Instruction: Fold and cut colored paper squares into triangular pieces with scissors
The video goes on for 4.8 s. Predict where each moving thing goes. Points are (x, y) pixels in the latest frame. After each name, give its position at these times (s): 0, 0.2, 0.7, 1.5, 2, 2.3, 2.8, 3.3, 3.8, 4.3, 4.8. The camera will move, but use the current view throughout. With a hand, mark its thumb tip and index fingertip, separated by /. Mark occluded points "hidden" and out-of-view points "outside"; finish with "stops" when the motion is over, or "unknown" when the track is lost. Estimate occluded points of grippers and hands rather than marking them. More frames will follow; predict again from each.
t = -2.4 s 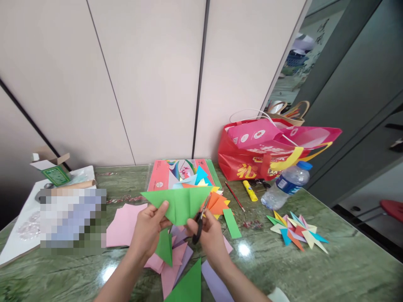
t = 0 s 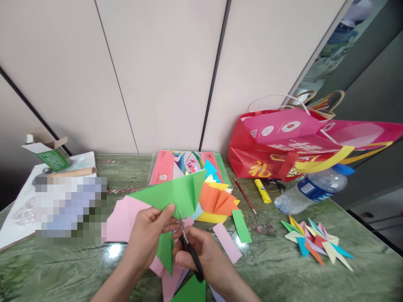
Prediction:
green paper triangle: (176, 194) (176, 194) (178, 194) (178, 194) (167, 197) (175, 198) (174, 199) (174, 200) (174, 200) (174, 201) (178, 202)
left hand: (179, 206)/(170, 225) (180, 206)/(171, 225) (181, 208)/(172, 224) (180, 207)/(175, 224) (173, 205)/(169, 211) (179, 211)/(177, 214) (179, 211)/(176, 216) (179, 212)/(176, 216) (179, 213)/(176, 216) (180, 212)/(177, 216) (183, 216)/(181, 217)
right hand: (173, 269)/(176, 243) (172, 269)/(176, 243) (172, 265)/(177, 244) (173, 255)/(178, 249) (173, 254)/(177, 247) (172, 267)/(177, 243) (171, 267)/(176, 243) (170, 268)/(177, 244) (171, 263)/(177, 245) (170, 260)/(176, 245) (174, 271)/(180, 237)

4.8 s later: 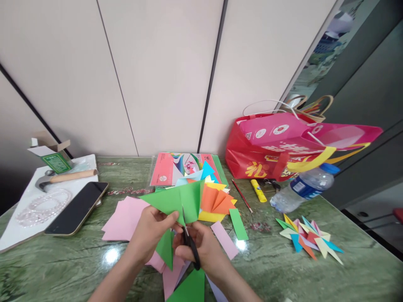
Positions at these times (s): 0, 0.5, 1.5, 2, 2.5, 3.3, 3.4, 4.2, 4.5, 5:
left hand: (183, 214)/(181, 215) (182, 213)/(179, 215) (182, 213)/(179, 216) (182, 214)/(180, 217) (180, 210)/(175, 189) (182, 214)/(178, 197) stops
right hand: (175, 262)/(180, 234) (173, 257)/(180, 238) (173, 257)/(183, 238) (173, 257)/(183, 240) (178, 239)/(183, 232) (176, 255)/(184, 239) (177, 254)/(186, 240) (175, 253)/(184, 239) (174, 250)/(183, 239) (173, 247)/(182, 239)

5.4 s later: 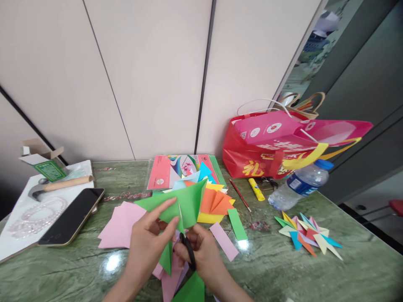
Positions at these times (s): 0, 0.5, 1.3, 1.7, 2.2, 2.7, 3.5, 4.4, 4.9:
black-handled scissors: (186, 240) (191, 240) (192, 240) (193, 239) (193, 238) (193, 238) (194, 239) (195, 238) (192, 233)
green paper triangle: (179, 204) (185, 207) (185, 207) (187, 209) (189, 208) (190, 210) (191, 212) (191, 211) (220, 219)
left hand: (179, 219)/(175, 199) (183, 221)/(180, 202) (184, 222)/(180, 203) (187, 224)/(183, 203) (187, 224)/(182, 202) (187, 224)/(184, 203) (189, 227)/(186, 204) (190, 230)/(186, 205) (172, 215)/(171, 198)
right hand: (169, 252)/(179, 238) (172, 250)/(175, 233) (174, 245)/(182, 246) (175, 243)/(183, 231) (175, 244)/(185, 227) (174, 243)/(194, 235) (173, 244)/(187, 238) (176, 246)/(183, 240) (179, 235)/(184, 228)

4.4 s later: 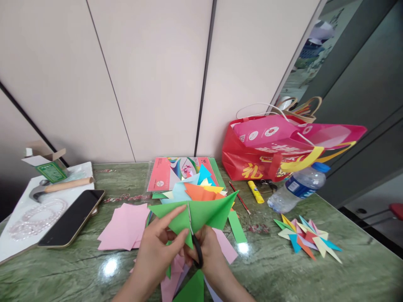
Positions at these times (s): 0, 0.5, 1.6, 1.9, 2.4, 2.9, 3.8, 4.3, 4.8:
black-handled scissors: (195, 240) (192, 234) (201, 237) (210, 226) (210, 223) (206, 226) (193, 246) stops
green paper triangle: (191, 213) (219, 221) (189, 224) (188, 216) (186, 223) (185, 213) (177, 211) stops
small green paper triangle: hidden (162, 209) (159, 195) stops
left hand: (190, 231)/(186, 207) (172, 217)/(171, 200) (192, 236)/(193, 235) (183, 218)/(184, 220) (180, 214)/(172, 233) (190, 219)/(188, 236) (183, 224)/(179, 238) stops
right hand: (175, 247)/(182, 242) (179, 237)/(184, 230) (194, 233)/(191, 231) (199, 221)/(206, 210) (195, 222)/(203, 209) (191, 227)/(197, 218) (182, 262)/(178, 240) stops

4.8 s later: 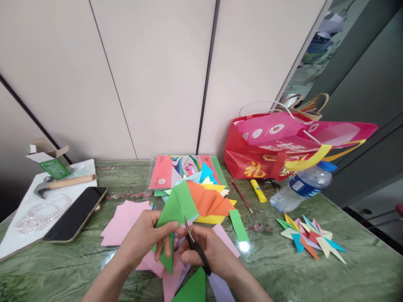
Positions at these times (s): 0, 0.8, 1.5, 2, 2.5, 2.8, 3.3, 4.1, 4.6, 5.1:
left hand: (183, 222)/(180, 236) (184, 222)/(180, 235) (171, 212)/(169, 230) stops
right hand: (182, 262)/(180, 239) (180, 266)/(179, 242) (180, 259)/(179, 249) (181, 263)/(179, 249) (182, 266)/(177, 248) (182, 266)/(177, 247) (182, 265)/(178, 248) (181, 265)/(181, 248) (183, 260)/(182, 248) (183, 262)/(183, 251)

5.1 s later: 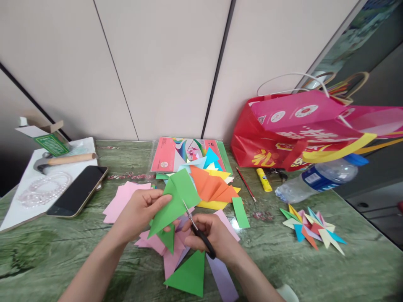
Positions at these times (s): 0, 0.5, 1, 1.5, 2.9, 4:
green paper triangle: (176, 198) (175, 198) (178, 204) (178, 204) (182, 209) (181, 208)
left hand: (175, 198)/(169, 214) (175, 198)/(171, 213) (180, 201)/(175, 216) (179, 201)/(173, 215) (185, 205)/(181, 220) (184, 203)/(182, 217)
right hand: (184, 249)/(184, 236) (182, 247)/(183, 236) (184, 254)/(182, 233) (183, 248)/(179, 232) (183, 251)/(181, 231) (182, 237)/(183, 233)

